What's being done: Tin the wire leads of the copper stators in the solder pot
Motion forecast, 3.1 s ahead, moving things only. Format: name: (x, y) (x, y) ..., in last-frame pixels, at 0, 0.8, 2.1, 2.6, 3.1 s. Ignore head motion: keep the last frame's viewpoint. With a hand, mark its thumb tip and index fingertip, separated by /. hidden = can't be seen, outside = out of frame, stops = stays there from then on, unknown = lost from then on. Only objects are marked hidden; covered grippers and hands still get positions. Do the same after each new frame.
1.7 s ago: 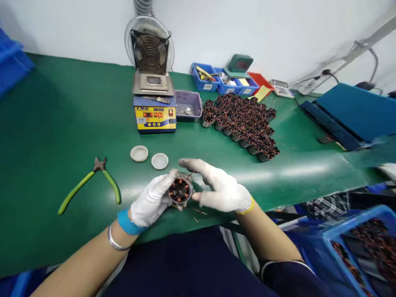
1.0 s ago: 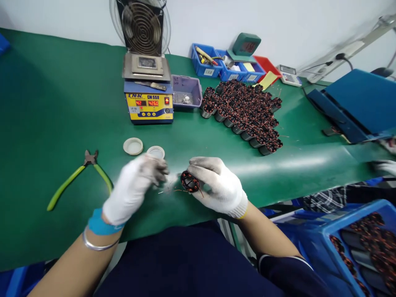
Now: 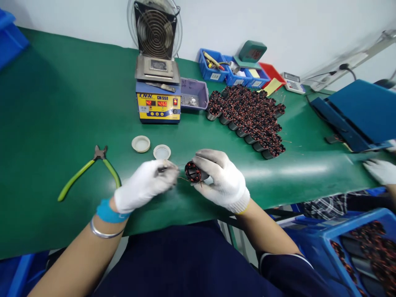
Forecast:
copper-wound stator: (195, 172) (184, 151) (166, 147) (166, 91) (166, 30)
left hand: (180, 169)/(167, 181) (168, 152)/(152, 134) (104, 131)/(109, 132) (124, 136)/(133, 135) (129, 136)/(140, 135)
right hand: (197, 176)/(190, 159) (185, 158)/(174, 138) (165, 144)/(169, 147) unknown

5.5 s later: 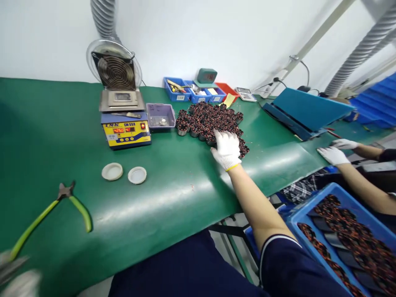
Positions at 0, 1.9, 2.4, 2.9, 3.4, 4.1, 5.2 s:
copper-wound stator: hidden (118, 211) (143, 208) (153, 204) (157, 199) (150, 167) hidden
right hand: (212, 148)/(215, 132) (152, 190)/(153, 197) (149, 213)/(144, 192) (162, 201)/(150, 195) (163, 199)/(151, 193) (157, 172)/(142, 161) unknown

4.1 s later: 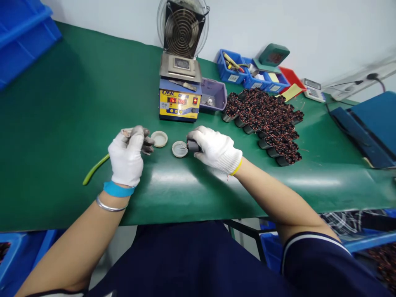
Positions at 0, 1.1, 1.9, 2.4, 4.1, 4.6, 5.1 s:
copper-wound stator: (194, 145) hidden (190, 18) (195, 23) outside hidden hidden
copper-wound stator: hidden hidden hidden hidden hidden (270, 141) (230, 159)
left hand: (140, 127)/(144, 134) (146, 129)/(147, 135) (145, 124)/(150, 133) (148, 126)/(152, 135) outside unknown

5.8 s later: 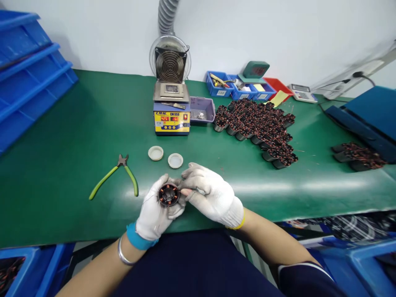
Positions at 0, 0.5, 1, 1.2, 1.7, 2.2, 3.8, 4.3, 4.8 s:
copper-wound stator: (168, 196) (166, 207) (174, 192) (185, 196) (197, 184) (196, 175) (185, 67) (181, 65) hidden
right hand: (183, 190)/(181, 190) (173, 207)/(175, 210) (178, 206)/(182, 179) (178, 201)/(178, 177) (196, 189)/(194, 169) (196, 181)/(193, 162) (184, 82)/(186, 75) (180, 70)/(181, 63) unknown

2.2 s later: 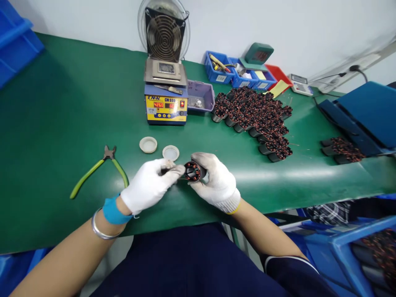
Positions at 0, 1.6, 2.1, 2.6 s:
copper-wound stator: (194, 172) (182, 37) (177, 35) hidden
left hand: (179, 167)/(174, 175) (127, 137)/(131, 136) (124, 133)/(131, 136) (128, 134)/(137, 139)
right hand: (193, 177)/(191, 156) (181, 58)/(183, 49) (175, 42)/(177, 33) unknown

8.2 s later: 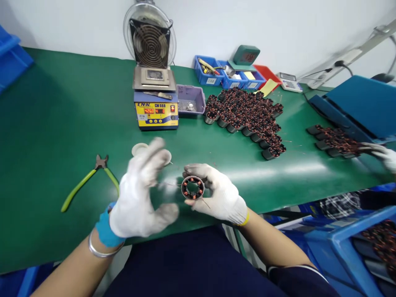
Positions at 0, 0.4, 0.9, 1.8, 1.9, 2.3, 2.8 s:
copper-wound stator: (192, 187) (186, 187) (185, 173) (177, 151) (174, 146) (174, 137) (159, 41)
right hand: (185, 201)/(187, 172) (183, 199)/(181, 175) (182, 182)/(179, 162) (178, 158)/(169, 143) (173, 149)/(165, 145) (171, 135)/(162, 131) (160, 59)/(156, 62)

